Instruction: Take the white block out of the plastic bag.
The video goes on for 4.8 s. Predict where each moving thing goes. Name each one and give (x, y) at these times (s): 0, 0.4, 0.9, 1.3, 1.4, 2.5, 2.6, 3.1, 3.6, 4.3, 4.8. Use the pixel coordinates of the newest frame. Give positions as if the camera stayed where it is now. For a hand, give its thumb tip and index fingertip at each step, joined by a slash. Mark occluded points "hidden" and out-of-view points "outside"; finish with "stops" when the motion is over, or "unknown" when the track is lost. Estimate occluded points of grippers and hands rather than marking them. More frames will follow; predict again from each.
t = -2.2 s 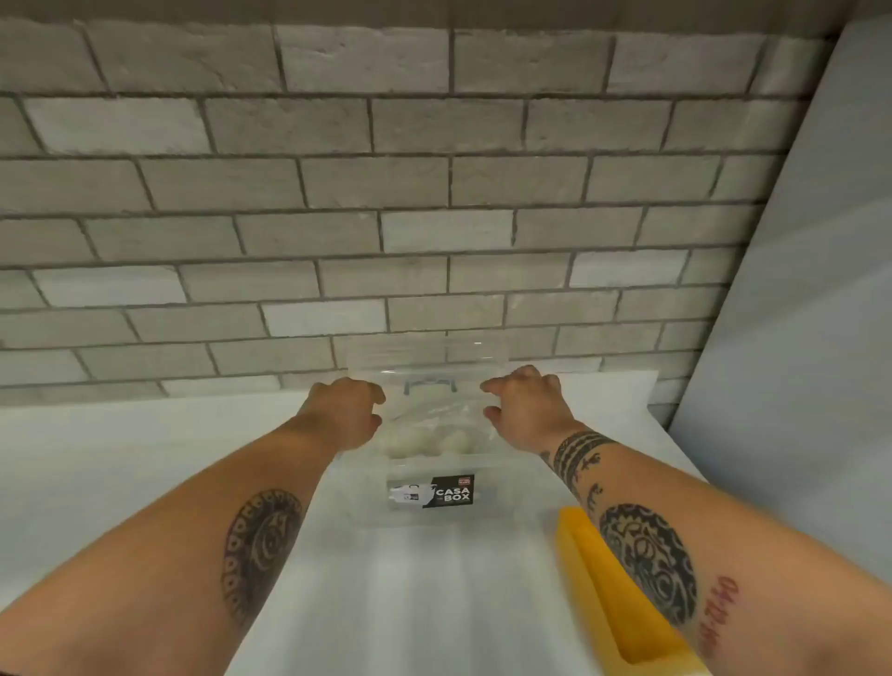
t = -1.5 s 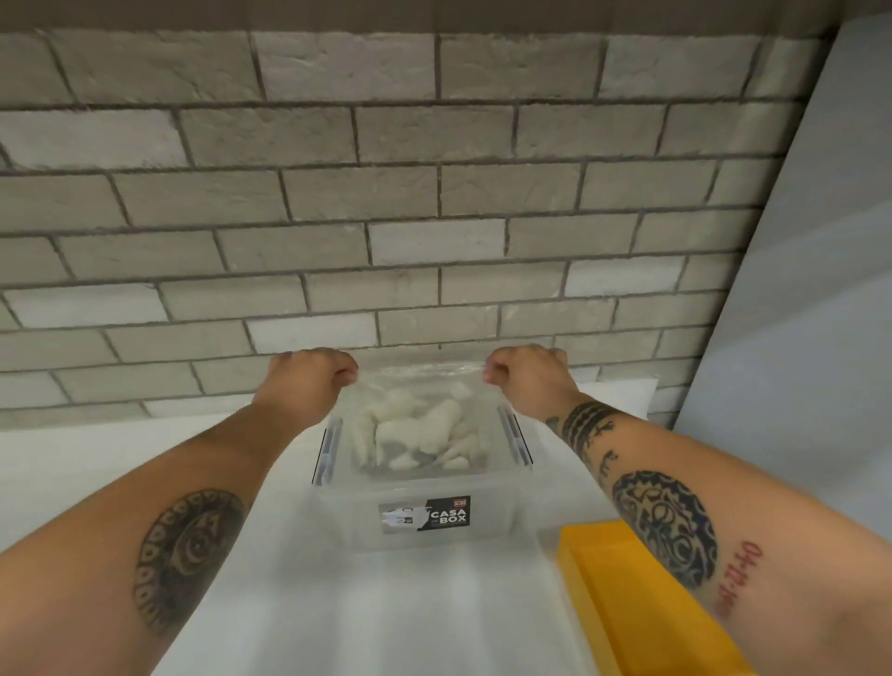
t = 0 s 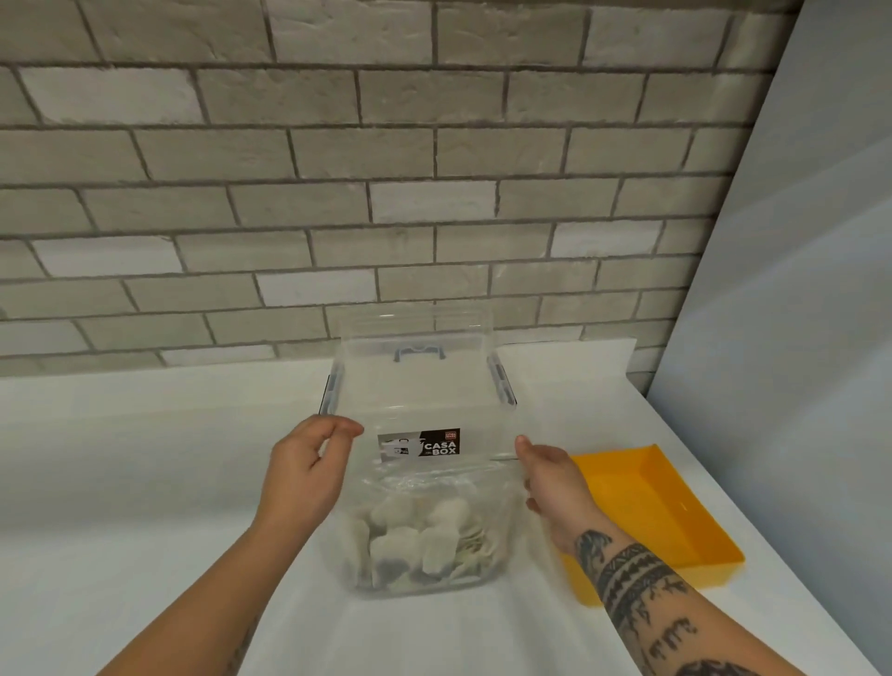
clear plastic zip bag of white sachets: (422, 527) (428, 522) (435, 535) (441, 542) (442, 544) (445, 556) (445, 558) (438, 553) (437, 560) (432, 565) (424, 552)
left hand: (343, 428)/(364, 433) (459, 411)/(463, 406) (487, 421)/(485, 451) (493, 430)/(494, 446) (494, 441)/(496, 454) (467, 445)/(479, 463) (467, 446)/(478, 468) (480, 470)/(462, 494) (469, 467)/(471, 484) (463, 484)/(449, 509) (445, 456)/(441, 478)
right hand: (517, 437)/(518, 453) (511, 413)/(509, 400) (491, 426)/(510, 406) (497, 419)/(490, 432) (494, 424)/(489, 435) (472, 455)/(473, 471) (478, 457)/(478, 468) (490, 445)/(487, 453) (493, 462)/(487, 483) (479, 469)/(476, 485) (451, 490)/(455, 509)

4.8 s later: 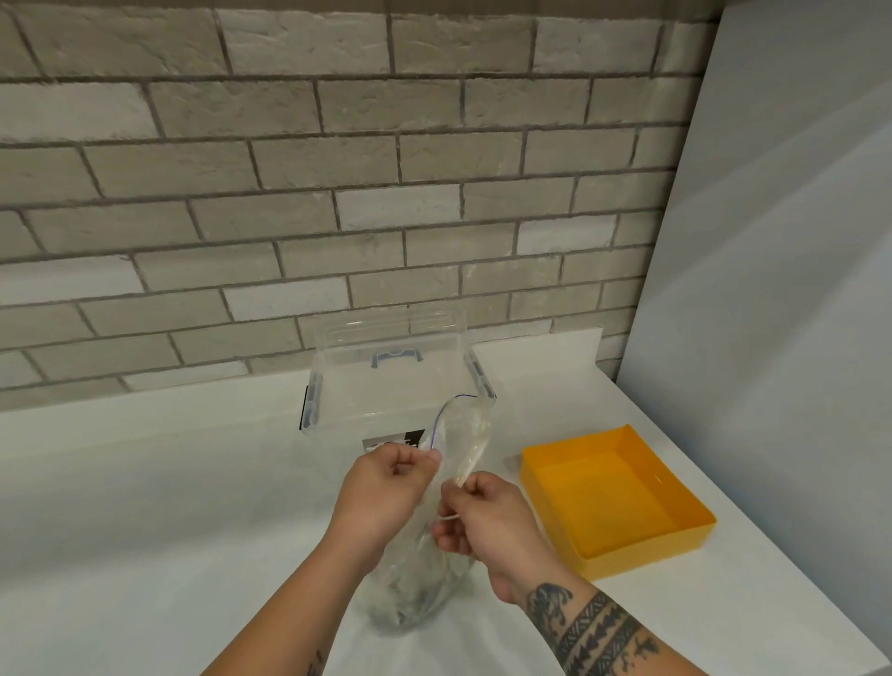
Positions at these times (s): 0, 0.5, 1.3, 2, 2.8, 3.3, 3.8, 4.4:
clear plastic zip bag of white sachets: (421, 546) (418, 537) (418, 540) (426, 558) (441, 540) (456, 555) (449, 546) (445, 555)
left hand: (433, 451)/(431, 473) (359, 441)/(369, 454) (378, 463)/(358, 475) (398, 468)/(385, 459) (408, 447)/(418, 469) (418, 513)/(399, 541) (378, 539)/(385, 512) (400, 519)/(386, 493)
right hand: (442, 483)/(447, 501) (481, 511)/(477, 505) (474, 490)/(461, 512) (505, 475)/(500, 496) (494, 488)/(474, 489) (497, 504)/(484, 509) (476, 490)/(478, 509) (458, 494)/(455, 465)

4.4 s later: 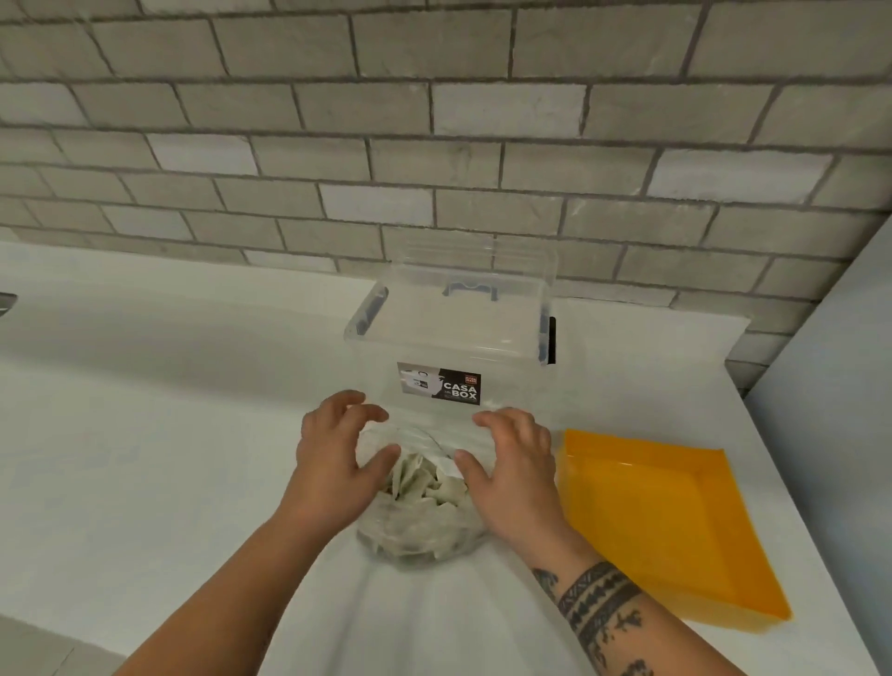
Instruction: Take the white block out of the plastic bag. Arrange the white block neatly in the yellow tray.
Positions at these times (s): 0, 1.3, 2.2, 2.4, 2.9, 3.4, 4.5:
yellow plastic tray: (665, 524) (666, 540) (648, 543) stops
bunch of white sachets: hidden hidden hidden hidden (412, 409) (370, 399) (390, 373)
left hand: (391, 447)/(387, 419) (594, 563)/(598, 533) (386, 411)/(397, 405) (375, 441)/(385, 422) (394, 429)/(418, 371) (394, 409)/(410, 382) (400, 367)/(399, 370)
right hand: (458, 447)/(469, 417) (597, 550)/(584, 561) (431, 464)/(422, 453) (413, 453)/(399, 432) (411, 408)/(411, 396) (446, 465)/(431, 436) (415, 364)/(418, 366)

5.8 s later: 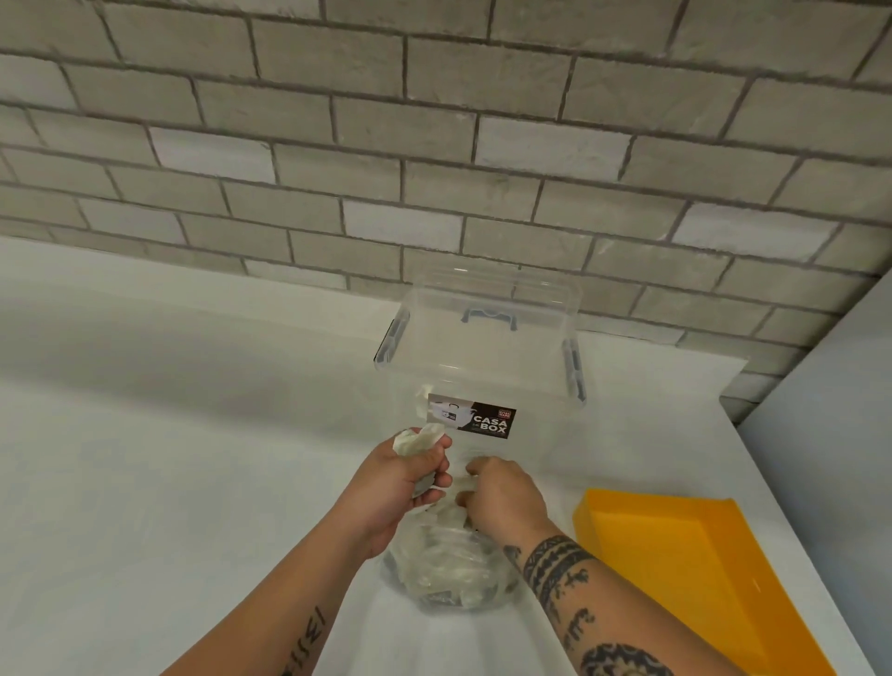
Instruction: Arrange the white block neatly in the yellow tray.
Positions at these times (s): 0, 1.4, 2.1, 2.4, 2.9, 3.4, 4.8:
bunch of white sachets: (420, 452) (490, 440) (564, 462) (589, 507) (585, 510) (581, 493) (586, 517)
small white sachet: hidden (523, 475) (653, 476) (624, 523) (606, 515) (613, 514) (613, 503)
left hand: (442, 454)/(451, 447) (535, 464)/(533, 452) (600, 478)/(586, 462) (617, 533)/(599, 507) (621, 532)/(597, 508) (623, 518)/(595, 490) (620, 537)/(598, 518)
right hand: (463, 491)/(466, 476) (529, 470)/(546, 451) (658, 472)/(658, 473) (619, 522)/(628, 524) (605, 512)/(617, 511) (623, 512)/(626, 507) (631, 527)/(640, 526)

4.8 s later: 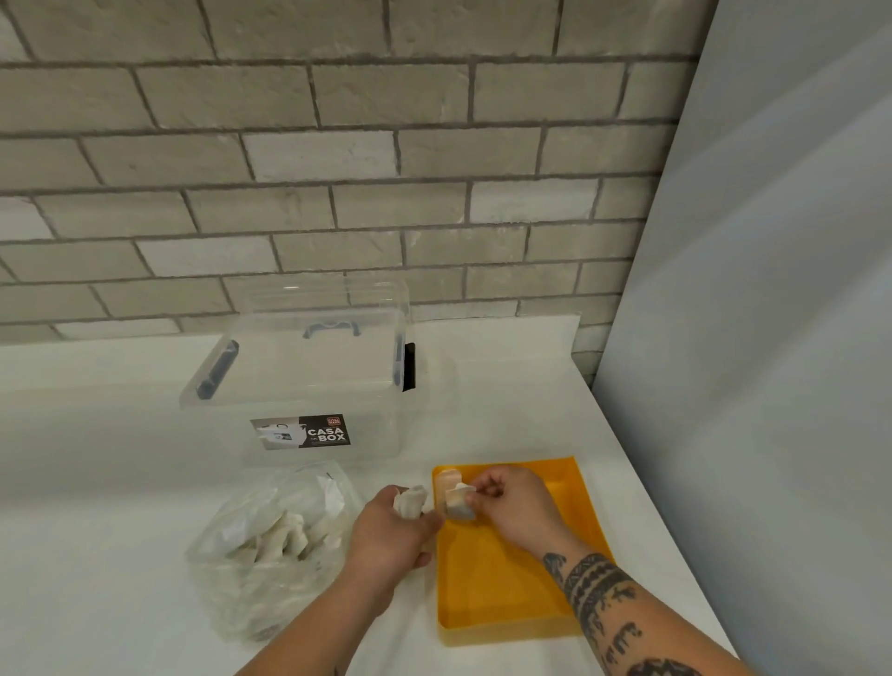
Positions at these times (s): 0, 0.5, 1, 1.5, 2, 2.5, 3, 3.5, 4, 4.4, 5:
bunch of white sachets: (410, 502) (416, 510) (415, 511) (415, 510) (399, 450) (433, 474) (429, 474) (422, 473) (429, 456) (415, 478) (414, 489)
small white sachet: hidden hidden hidden hidden hidden hidden (461, 456) (450, 478) (444, 511) (456, 490) (460, 481)
left hand: (442, 512)/(423, 499) (444, 521)/(430, 508) (447, 520)/(429, 508) (449, 520)/(428, 507) (419, 449)/(427, 432) (467, 464)/(460, 436) (452, 468)/(452, 441) (439, 438)/(446, 440) (423, 423)/(449, 431) (411, 422)/(431, 428) (446, 479)/(446, 485)
right hand: (464, 498)/(468, 495) (451, 513)/(471, 500) (446, 505)/(461, 501) (451, 502)/(464, 500) (462, 443)/(459, 433) (449, 444)/(438, 439) (474, 428)/(465, 432) (458, 449)/(451, 451) (426, 496)/(418, 475) (450, 475)/(463, 479) (465, 477)/(462, 471)

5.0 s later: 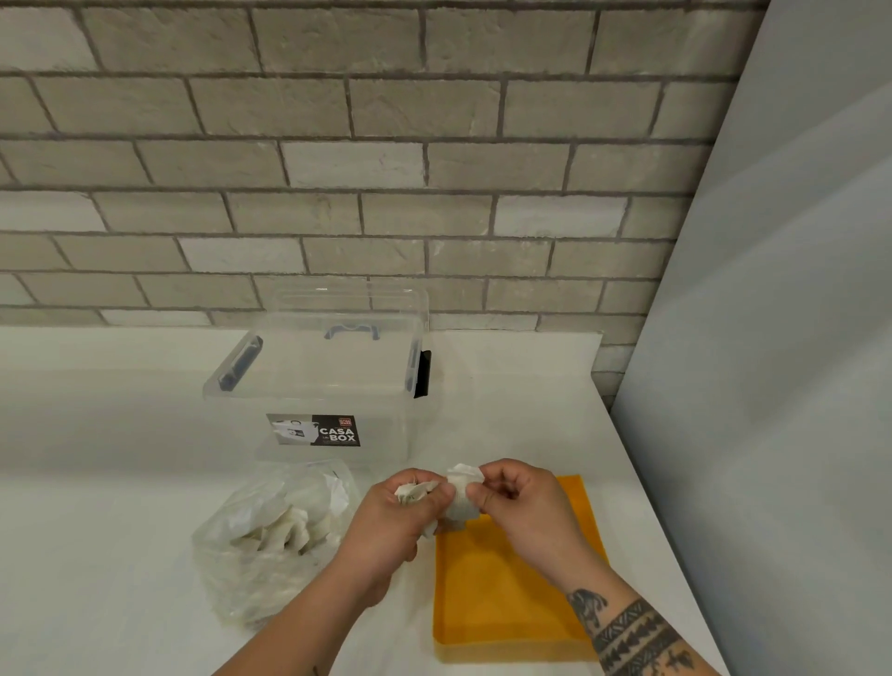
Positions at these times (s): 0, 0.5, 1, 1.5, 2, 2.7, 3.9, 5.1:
bunch of white sachets: (415, 496) (419, 530) (415, 519) (431, 480) (436, 477) (429, 479) (417, 526) (433, 488)
small white sachet: (461, 492) (454, 520) (450, 514) hidden hidden hidden (449, 506) hidden
small white sachet: hidden hidden hidden (457, 484) (470, 483) (466, 476) (453, 529) (458, 549)
left hand: (448, 489)/(448, 495) (446, 534)/(434, 526) (455, 522)/(434, 514) (473, 517)/(456, 477) (454, 450)/(470, 464) (457, 478)/(463, 476) (438, 527)/(433, 535) (459, 484)/(452, 477)
right hand: (467, 489)/(466, 482) (453, 517)/(458, 514) (454, 511)/(467, 499) (465, 488)/(466, 477) (472, 508)/(470, 470) (473, 471)/(477, 454) (447, 548)/(468, 531) (460, 460)/(458, 468)

